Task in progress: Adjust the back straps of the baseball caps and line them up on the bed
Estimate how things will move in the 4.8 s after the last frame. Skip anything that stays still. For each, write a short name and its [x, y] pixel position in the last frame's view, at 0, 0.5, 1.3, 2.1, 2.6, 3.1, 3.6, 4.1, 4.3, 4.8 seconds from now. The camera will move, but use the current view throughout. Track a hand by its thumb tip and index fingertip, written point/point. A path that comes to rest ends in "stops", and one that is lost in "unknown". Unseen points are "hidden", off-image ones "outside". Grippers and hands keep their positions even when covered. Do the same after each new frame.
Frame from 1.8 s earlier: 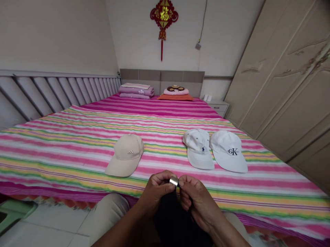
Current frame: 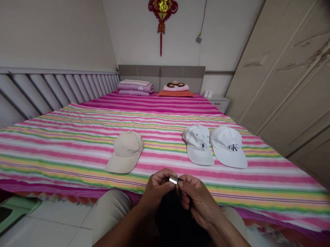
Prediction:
left hand: [175, 184]/[175, 177] [176, 184]/[175, 177] [176, 185]/[175, 178] [174, 185]/[173, 177] [175, 188]/[174, 180] [178, 190]/[178, 182] [176, 181]/[172, 180] [175, 187]/[171, 184] [175, 187]/[172, 182] [177, 187]/[173, 181]
right hand: [177, 180]/[180, 187] [179, 179]/[182, 186] [180, 182]/[181, 188] [179, 182]/[180, 188] [178, 185]/[181, 184] [178, 185]/[182, 182] [178, 181]/[183, 180] [179, 185]/[182, 192] [179, 185]/[181, 191] [179, 182]/[183, 188]

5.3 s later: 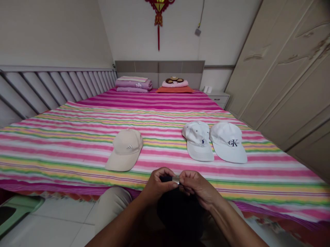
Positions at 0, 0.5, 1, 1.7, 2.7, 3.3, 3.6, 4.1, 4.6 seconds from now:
left hand: [177, 184]/[174, 177] [178, 185]/[174, 178] [177, 185]/[174, 177] [174, 173]/[174, 177] [176, 176]/[173, 180] [176, 178]/[173, 185] [174, 177]/[171, 182] [176, 177]/[176, 183] [171, 172]/[168, 178]
right hand: [179, 178]/[183, 184] [178, 180]/[183, 184] [179, 176]/[183, 185] [178, 175]/[186, 185] [178, 182]/[179, 182] [182, 173]/[179, 179] [188, 177]/[191, 188] [191, 172]/[193, 182] [194, 175]/[194, 179]

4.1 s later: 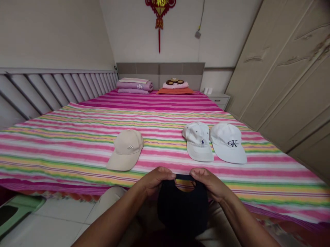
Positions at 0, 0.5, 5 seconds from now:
left hand: [176, 176]/[176, 182] [170, 171]/[168, 177] unknown

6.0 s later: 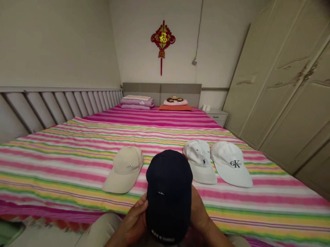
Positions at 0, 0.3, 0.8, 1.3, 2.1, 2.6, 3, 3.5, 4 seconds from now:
navy baseball cap: [169, 194] [168, 162] [174, 154] [173, 156] [174, 157] [172, 159] stops
left hand: [150, 202]/[154, 191] [155, 171]/[156, 166] [165, 161]/[164, 158] [164, 165]/[164, 162] [170, 169]/[166, 163] [168, 177]/[164, 170] [141, 193]/[140, 190] [122, 191]/[119, 195] [118, 189]/[114, 192]
right hand: [181, 193]/[178, 188] [197, 189]/[195, 188] [197, 189]/[195, 188] [198, 188]/[196, 188] [214, 185]/[214, 187] [211, 187]/[211, 189] [198, 191]/[199, 193] stops

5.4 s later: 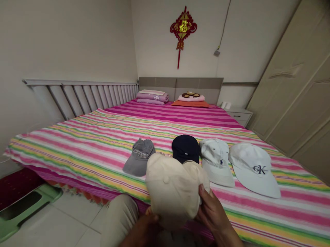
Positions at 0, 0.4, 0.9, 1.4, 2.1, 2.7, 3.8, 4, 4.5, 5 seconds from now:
beige baseball cap: [174, 188] [185, 212] [202, 225] [202, 233] [189, 230] [190, 231] [186, 231] [188, 233] stops
left hand: [159, 218]/[164, 204] [153, 188]/[160, 186] [173, 193]/[180, 191] [185, 198]/[185, 196] [191, 191]/[188, 192] [196, 204]/[195, 184] [185, 187]/[183, 179] [190, 196]/[186, 185] [193, 195]/[193, 188] [192, 193]/[191, 188]
right hand: [200, 183]/[190, 172] [213, 199]/[204, 189] [239, 233]/[227, 212] unknown

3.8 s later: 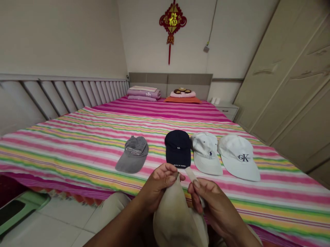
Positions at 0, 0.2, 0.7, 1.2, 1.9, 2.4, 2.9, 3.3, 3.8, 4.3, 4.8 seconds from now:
beige baseball cap: [178, 218] [179, 219] [180, 220] [181, 219] [180, 220] [180, 221] [181, 222] [181, 221] [181, 224] stops
left hand: [176, 178]/[175, 171] [181, 186]/[178, 177] [184, 185]/[184, 179] [183, 183]/[182, 179] [175, 173]/[179, 175] [179, 178]/[180, 177] [181, 183]/[182, 181] [182, 184]/[183, 181] [180, 183]/[180, 181] [180, 186]/[181, 182] [182, 188]/[182, 184]
right hand: [192, 179]/[189, 192] [192, 179]/[190, 192] [186, 183]/[187, 190] [190, 178]/[189, 188] [187, 182]/[189, 200] [185, 182]/[188, 200] [185, 184]/[190, 196] [186, 186]/[195, 187] [188, 185]/[192, 197] [188, 184]/[189, 194] [187, 185]/[192, 196]

